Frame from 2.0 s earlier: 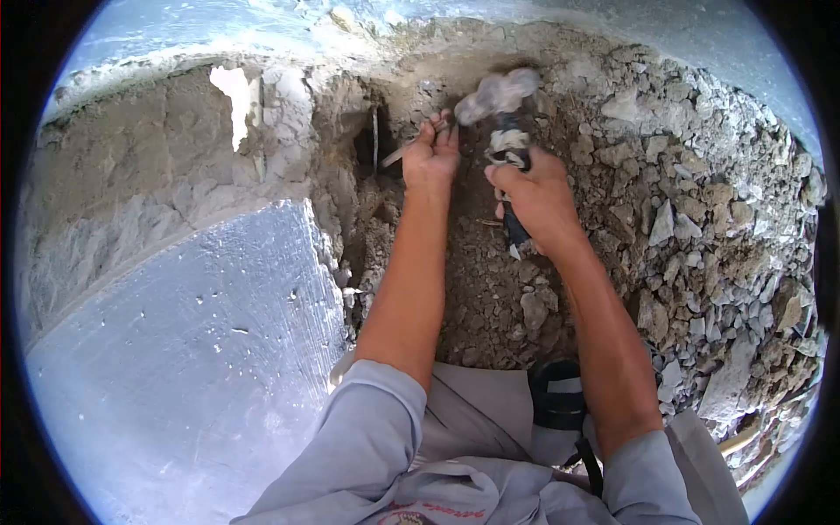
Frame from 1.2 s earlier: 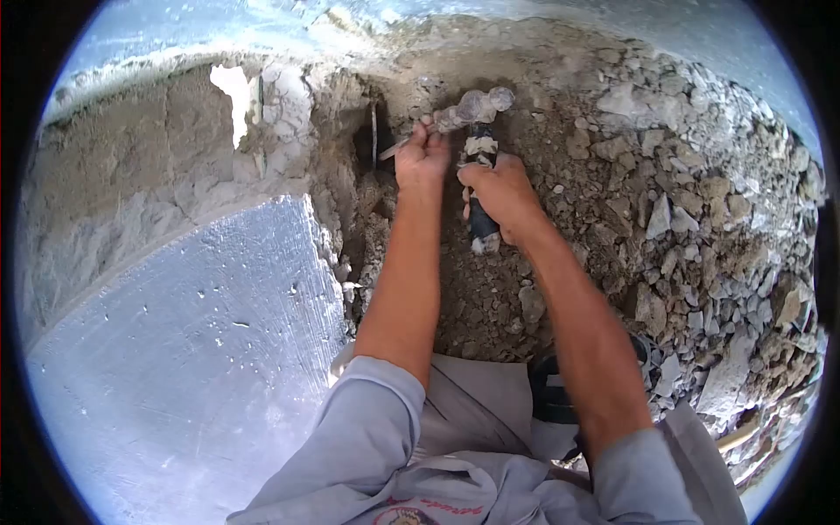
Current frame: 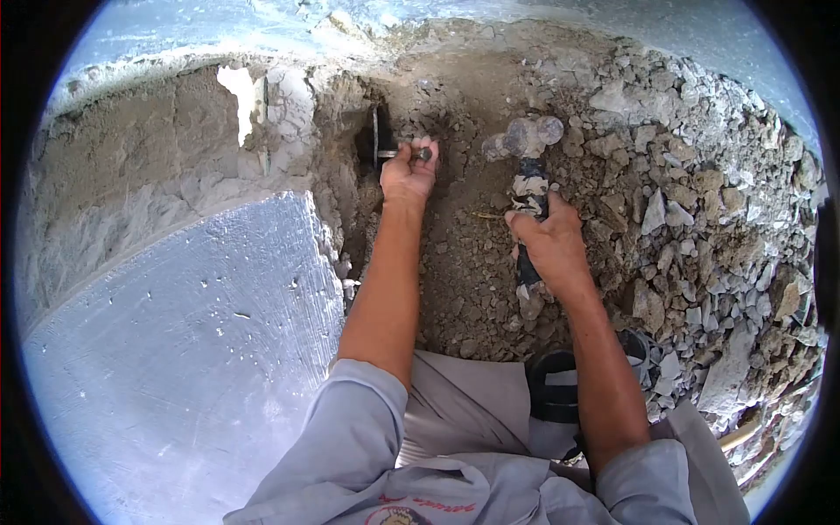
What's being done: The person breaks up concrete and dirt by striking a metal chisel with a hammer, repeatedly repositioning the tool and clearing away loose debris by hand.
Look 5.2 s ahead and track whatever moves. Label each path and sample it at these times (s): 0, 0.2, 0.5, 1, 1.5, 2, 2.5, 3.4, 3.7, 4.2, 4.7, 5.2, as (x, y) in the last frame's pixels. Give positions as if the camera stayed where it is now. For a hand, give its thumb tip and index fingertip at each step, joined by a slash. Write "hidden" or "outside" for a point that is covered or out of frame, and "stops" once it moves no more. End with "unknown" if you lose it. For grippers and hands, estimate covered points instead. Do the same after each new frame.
hammer with taped handle: (530, 175) (524, 176) (543, 178) (530, 182) (509, 190) (492, 199) (418, 216) (457, 202) (456, 199) (418, 202) (455, 197) (432, 199)
metal chisel: (402, 154) (412, 153) (448, 153) (383, 172) (385, 178) (379, 173) (378, 170) (377, 166) (381, 167) (373, 175) (384, 164) (367, 164)
left hand: (403, 146)/(406, 142) (412, 154)/(418, 152) (451, 143)/(462, 140) (383, 174)/(397, 164) (372, 177)/(378, 171) (363, 167)/(371, 160) (366, 166)/(380, 151) (365, 166)/(373, 153) (367, 165)/(375, 156) (362, 170)/(369, 160) (368, 162)/(380, 152) (358, 162)/(367, 149)
right hand: (516, 214)/(525, 209) (508, 219)/(514, 211) (523, 218)/(529, 209) (508, 229)/(516, 214) (494, 232)/(505, 218) (474, 240)/(490, 220) (411, 247)/(429, 229) (441, 235)/(458, 217) (440, 234)/(455, 215) (417, 232)/(433, 219) (442, 232)/(457, 215) (412, 231)/(431, 210)

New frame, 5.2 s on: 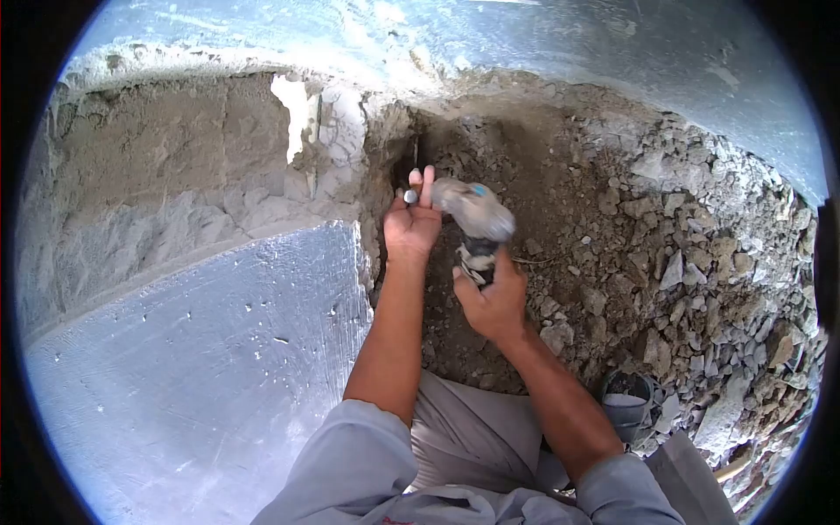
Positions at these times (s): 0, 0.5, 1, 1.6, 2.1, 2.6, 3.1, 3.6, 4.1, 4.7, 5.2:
hammer with taped handle: (479, 244) (474, 247) (496, 226) (549, 242) (567, 233) (551, 238) (570, 237) (563, 239) (564, 241) (544, 246) (488, 231)
metal chisel: (408, 196) (411, 191) (419, 200) (457, 210) (479, 203) (451, 172) (448, 177) (473, 183) (423, 217) (410, 212) (414, 192)
left hand: (398, 192)/(410, 181) (397, 189)/(414, 171) (408, 197)/(422, 192) (479, 219)/(489, 217) (487, 216)/(495, 216) (441, 165)/(448, 162) (439, 169)/(444, 166) (467, 169)/(475, 167) (413, 211)/(426, 204) (401, 205)/(413, 193) (407, 193)/(409, 175)
right hand: (458, 274)/(477, 255) (447, 266)/(466, 245) (482, 259)/(499, 250) (533, 276)/(544, 265) (545, 268)/(553, 263) (532, 272)/(540, 264) (549, 268)/(554, 260) (540, 270)/(546, 264) (541, 274)/(550, 267) (526, 281)/(535, 266) (483, 270)/(498, 252)

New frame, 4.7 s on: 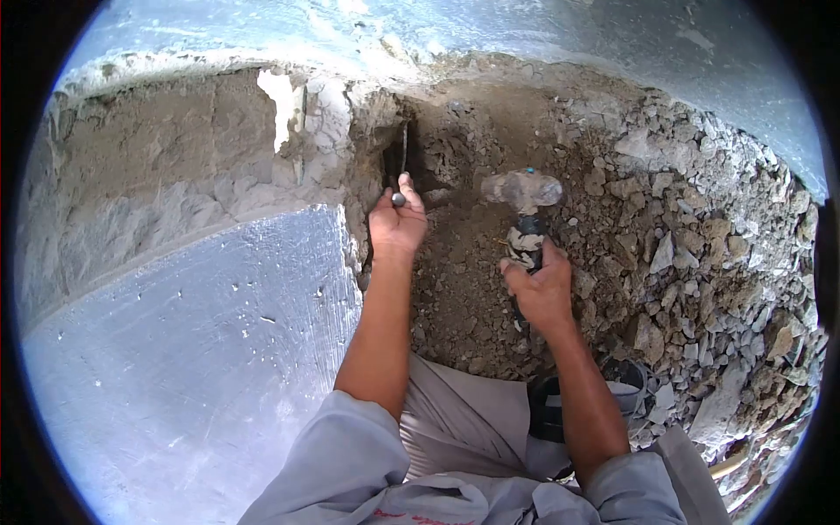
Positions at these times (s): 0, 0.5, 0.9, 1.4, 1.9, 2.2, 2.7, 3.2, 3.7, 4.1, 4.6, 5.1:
hammer with taped handle: (528, 227) (469, 212) (545, 209) (560, 204) (546, 205) (522, 198) (447, 150) (446, 143) (446, 145) (438, 171) (460, 194) (445, 198)
metal chisel: (398, 197) (400, 177) (400, 162) (403, 126) (400, 127) (402, 129) (399, 127) (403, 128) (401, 138) (399, 146) (397, 157) (402, 162)
left hand: (389, 190)/(400, 178) (394, 178)/(396, 160) (417, 162)/(410, 159) (417, 135)/(405, 127) (402, 138)/(392, 128) (409, 140)/(405, 138) (403, 133)/(401, 128) (397, 133)/(397, 127) (389, 155)/(412, 144) (387, 155)/(402, 140) (382, 160)/(391, 148) (390, 163)/(396, 149)
right hand: (509, 262)/(520, 248) (463, 251)/(479, 233) (533, 249)/(543, 234) (549, 245)/(555, 232) (529, 248)/(538, 236) (512, 242)/(522, 227) (448, 186)/(463, 176) (450, 178)/(461, 170) (442, 177)/(450, 169) (434, 205)/(446, 194) (418, 219)/(433, 203) (427, 218)/(442, 202)

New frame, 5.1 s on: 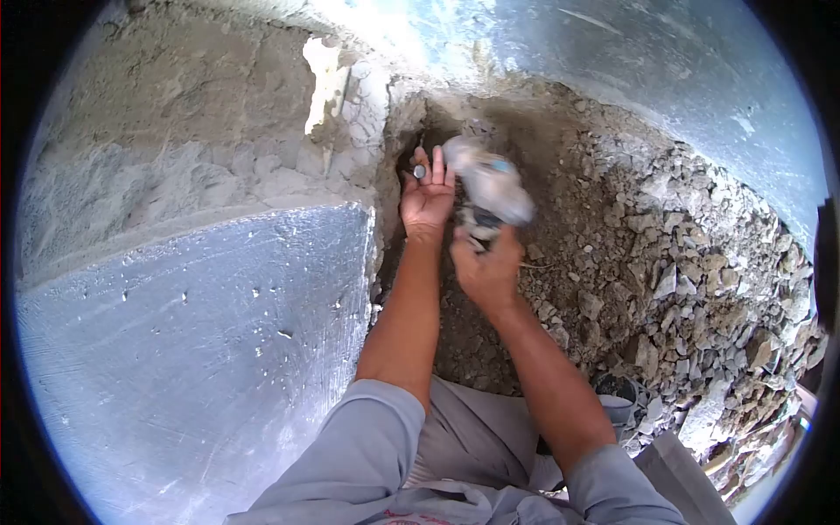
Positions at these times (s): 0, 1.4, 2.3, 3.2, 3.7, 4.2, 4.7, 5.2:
hammer with taped handle: (483, 214) (451, 198) (452, 204) (513, 224) (543, 248) (565, 246) (608, 236) (604, 237)
metal chisel: (417, 171) hidden hidden (419, 173) (419, 173) (439, 155) (548, 255) (517, 240)
left hand: (405, 170)/(414, 156) (409, 168)/(419, 156) (406, 170)/(413, 157) (402, 168)/(421, 166) (403, 167)/(417, 167) (426, 147)/(436, 147) (533, 269)/(555, 284) (519, 245)/(526, 243)
right hand: (463, 232)/(477, 218) (449, 229)/(461, 218) (452, 236)/(464, 226) (508, 259)/(522, 251) (532, 282)/(542, 276) (548, 281)/(557, 276) (597, 276)/(605, 267) (595, 278)/(601, 263)

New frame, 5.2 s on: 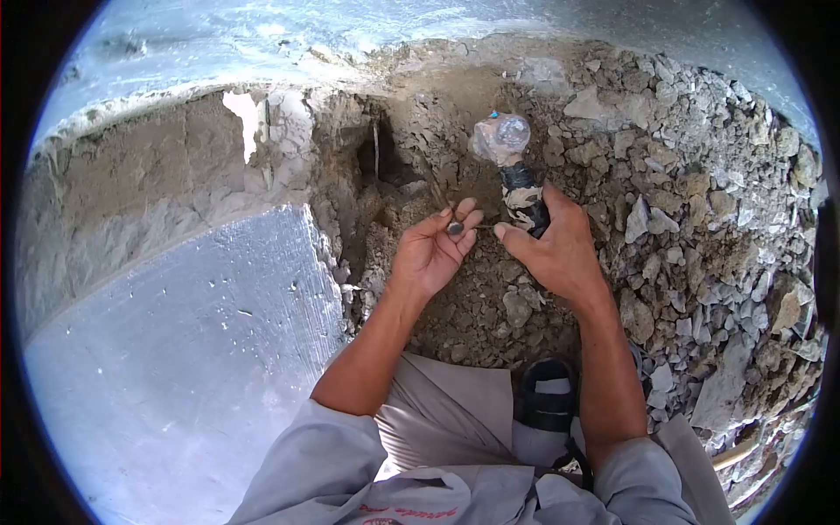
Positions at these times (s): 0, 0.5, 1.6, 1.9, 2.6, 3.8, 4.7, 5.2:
hammer with taped handle: (518, 180) (514, 178) (511, 181) (512, 181) (515, 179) (505, 185) (502, 185) (496, 188)
metal chisel: (442, 203) (439, 190) (409, 176) (410, 177) (410, 157) (410, 181) (454, 223) (453, 232)
left hand: (444, 208)/(456, 204) (458, 212)/(463, 202) (418, 169)/(419, 164) (421, 170)/(423, 165) (396, 150)/(398, 147) (417, 183)/(422, 183) (440, 240)/(450, 246) (449, 227)/(461, 236)

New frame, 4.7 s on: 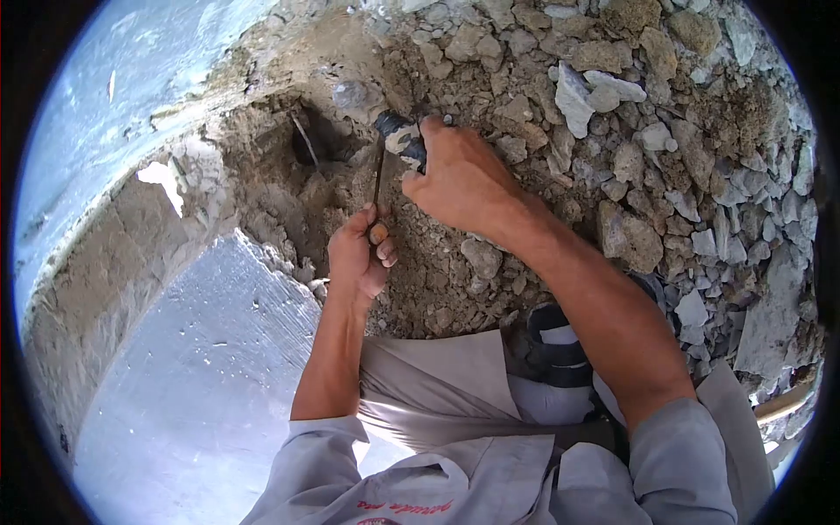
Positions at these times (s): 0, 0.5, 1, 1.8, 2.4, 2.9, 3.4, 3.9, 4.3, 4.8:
hammer with taped handle: (391, 127) (390, 133) (390, 138) (385, 141) (385, 139) (385, 141) (386, 139) (369, 220) (384, 416) (390, 389)
metal chisel: (377, 186) (386, 194) (362, 181) (286, 212) (308, 215) (310, 256) (347, 215) (333, 224) (322, 227) (325, 224)
left hand: (368, 210)/(381, 212) (379, 190)/(397, 195) (354, 191)/(375, 192) (297, 216)/(308, 213) (324, 207)/(337, 199) (319, 241)/(328, 232) (355, 203)/(365, 199) (335, 211)/(341, 209) (322, 213)/(324, 212) (325, 208)/(331, 207)
right hand: (424, 173)/(438, 148) (423, 177)/(441, 153) (414, 176)/(433, 150) (398, 185)/(420, 152) (399, 184)/(418, 148) (401, 183)/(420, 147) (406, 184)/(428, 148) (355, 260)/(369, 219) (319, 365)/(324, 348) (341, 361)/(350, 347)

